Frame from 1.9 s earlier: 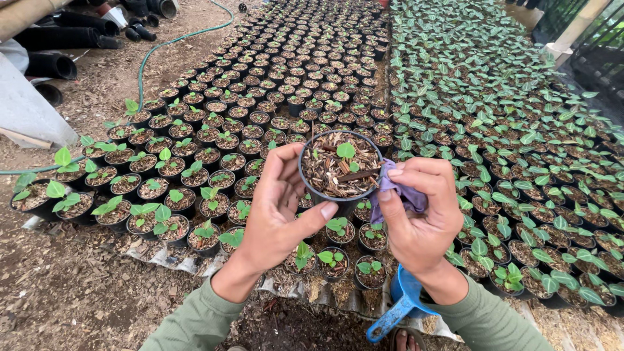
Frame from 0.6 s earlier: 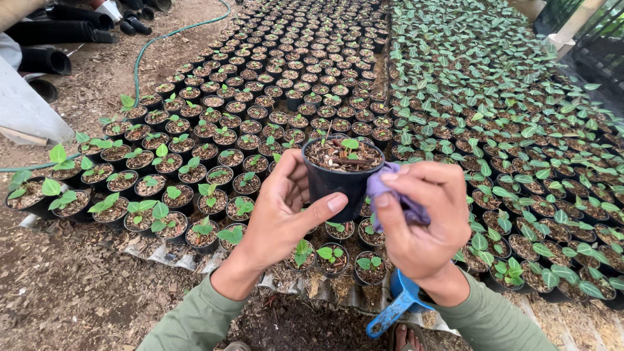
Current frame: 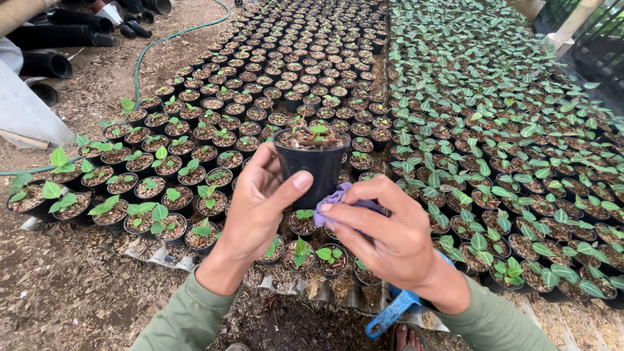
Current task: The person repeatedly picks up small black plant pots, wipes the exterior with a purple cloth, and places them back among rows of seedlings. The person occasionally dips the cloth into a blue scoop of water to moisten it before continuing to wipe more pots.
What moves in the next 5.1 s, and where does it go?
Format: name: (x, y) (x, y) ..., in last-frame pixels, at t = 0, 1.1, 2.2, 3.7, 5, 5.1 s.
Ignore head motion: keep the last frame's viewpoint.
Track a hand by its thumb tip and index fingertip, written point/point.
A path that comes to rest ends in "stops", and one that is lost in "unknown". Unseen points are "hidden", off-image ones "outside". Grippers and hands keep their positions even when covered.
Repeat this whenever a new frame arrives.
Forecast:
small black pot with seedling: (311, 161) (313, 175) (316, 173) (191, 170) (242, 157) (237, 153)
purple cloth: (343, 206) (358, 191) (362, 195) (340, 139) (333, 146) (334, 145)
left hand: (306, 177)/(303, 151) (317, 197)/(321, 161) (314, 191)/(314, 149) (211, 195)/(168, 135) (262, 180)/(198, 114) (256, 175)/(189, 115)
right hand: (333, 221)/(330, 207) (343, 202)/(352, 191) (352, 198)/(359, 185) (331, 135)/(330, 125) (319, 147)/(316, 120) (321, 146)/(317, 118)

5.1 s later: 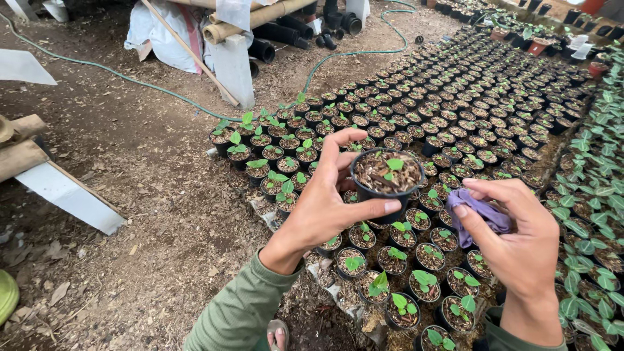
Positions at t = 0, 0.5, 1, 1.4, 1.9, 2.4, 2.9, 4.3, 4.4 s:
small black pot with seedling: (386, 181) (386, 182) (388, 187) (382, 189) (378, 192) (375, 190) (372, 192) (366, 192) (366, 193)
purple cloth: (474, 214) (465, 214) (450, 214) (443, 214) (437, 212) (434, 210) (432, 209) (424, 211) (425, 211)
left hand: (394, 207)/(364, 136) (395, 207)/(371, 143) (396, 213)/(370, 150) (391, 216)/(365, 154) (386, 217)/(360, 151) (383, 215)/(358, 148) (380, 214)/(356, 144) (373, 215)/(353, 148) (371, 214)/(353, 149)
right hand: (459, 208)/(470, 182) (449, 209)/(460, 186) (434, 211)/(440, 188) (427, 211)/(431, 189) (421, 210)/(424, 189) (419, 208)/(421, 190) (417, 207)/(418, 189) (410, 207)/(411, 188) (411, 207)/(411, 188)

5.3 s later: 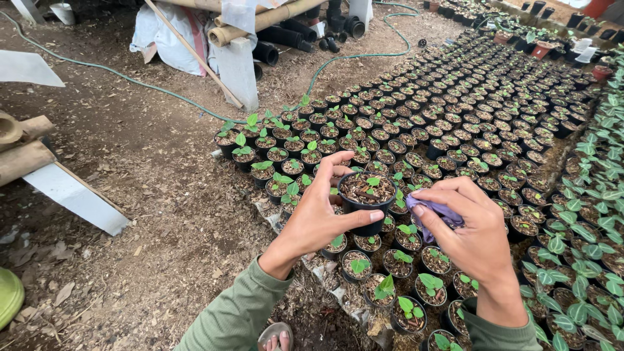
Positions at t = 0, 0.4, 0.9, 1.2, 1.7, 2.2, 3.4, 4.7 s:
small black pot with seedling: (367, 198) (367, 194) (366, 195) (366, 196) (354, 203) (365, 219) (409, 253) (413, 257)
purple cloth: (431, 214) (411, 217) (408, 215) (408, 216) (423, 221) (454, 253) outside outside
left hand: (379, 218)/(350, 153) (376, 214)/(353, 151) (382, 215)/(354, 155) (380, 215)/(354, 156) (368, 222)/(346, 162) (376, 241)/(366, 177) (415, 278)/(414, 214) (422, 286)/(414, 218)
right hand: (418, 209)/(417, 193) (399, 216)/(398, 198) (397, 216)/(397, 198) (396, 217)/(397, 200) (413, 220)/(410, 205) (446, 249)/(442, 231) outside/(544, 346) (524, 344)/(525, 324)

